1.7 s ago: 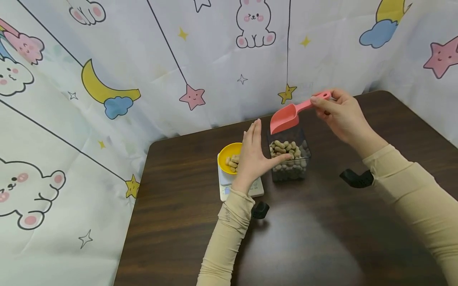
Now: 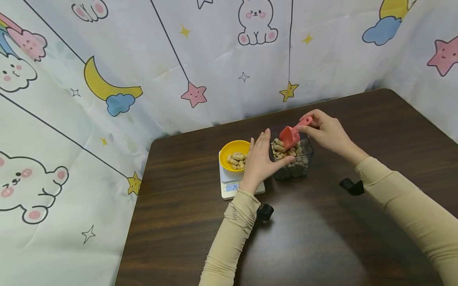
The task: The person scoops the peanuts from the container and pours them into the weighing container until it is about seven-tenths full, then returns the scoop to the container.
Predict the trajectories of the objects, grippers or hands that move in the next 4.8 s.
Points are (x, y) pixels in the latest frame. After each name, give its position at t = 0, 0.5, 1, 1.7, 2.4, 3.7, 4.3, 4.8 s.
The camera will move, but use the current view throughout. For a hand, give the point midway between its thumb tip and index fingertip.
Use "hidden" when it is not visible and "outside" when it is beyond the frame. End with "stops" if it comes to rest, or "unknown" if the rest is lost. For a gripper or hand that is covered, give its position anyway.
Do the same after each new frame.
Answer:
right hand: (301, 127) (298, 132) (304, 127) (301, 129) (309, 126) (305, 131) (305, 130) (311, 126)

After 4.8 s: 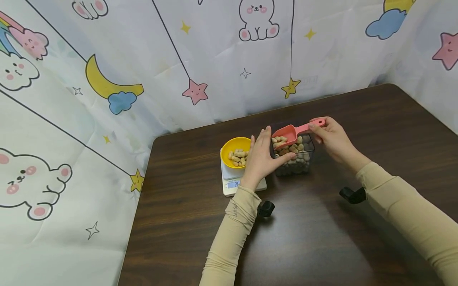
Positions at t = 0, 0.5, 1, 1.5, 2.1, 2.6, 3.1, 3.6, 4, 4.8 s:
pink plastic scoop: (292, 133) (294, 132) (294, 123) (288, 118) (272, 117) (261, 125) (254, 133) (253, 138) (254, 136) (267, 119)
scoopful of peanuts: (279, 141) (280, 138) (279, 129) (272, 124) (258, 124) (248, 133) (243, 142) (239, 154) hidden hidden
right hand: (313, 123) (318, 122) (319, 114) (313, 106) (296, 104) (282, 112) (268, 121) (266, 124) (269, 122) (284, 103)

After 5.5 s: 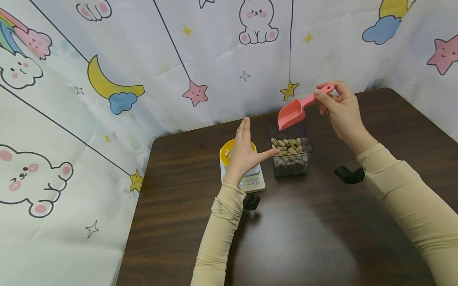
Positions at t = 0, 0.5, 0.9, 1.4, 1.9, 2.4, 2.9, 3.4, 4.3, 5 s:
pink plastic scoop: (298, 110) (300, 118) (297, 127) (296, 134) (292, 137) (295, 139) (292, 139) (292, 138) (288, 138) (288, 138)
left hand: (265, 133) (280, 137) (284, 140) stops
right hand: (319, 89) (316, 97) (307, 106) (296, 118) (297, 124) (299, 125) (299, 126) (304, 125) (303, 126) (303, 128)

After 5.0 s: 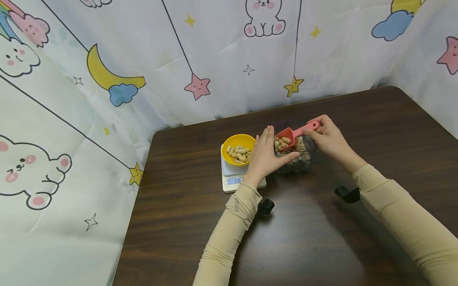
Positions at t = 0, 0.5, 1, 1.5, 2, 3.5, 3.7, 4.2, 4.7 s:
pink plastic scoop: (292, 136) (294, 135) (296, 134) (295, 134) (298, 133) (286, 117) (279, 116) (264, 121) (260, 128)
scoopful of peanuts: (283, 143) (283, 141) (283, 140) (282, 141) (284, 140) (270, 122) (263, 122) (249, 125) (248, 134)
right hand: (309, 126) (313, 125) (319, 123) (316, 123) (321, 123) (312, 105) (305, 105) (287, 110) (281, 117)

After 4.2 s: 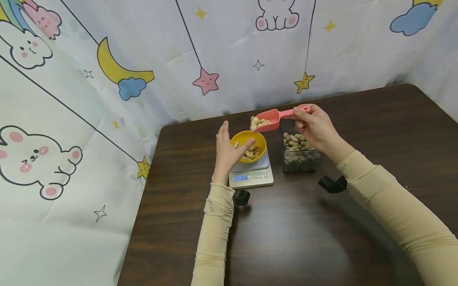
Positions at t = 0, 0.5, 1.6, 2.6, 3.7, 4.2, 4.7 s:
pink plastic scoop: (274, 118) (270, 125) (270, 129) (271, 125) (310, 109) (310, 118) (303, 131)
scoopful of peanuts: (259, 122) (257, 131) (253, 144) (249, 145) hidden hidden hidden
left hand: (242, 129) (243, 138) unknown
right hand: (299, 107) (292, 114) (285, 116) (289, 111) (336, 94) (334, 105) (323, 116)

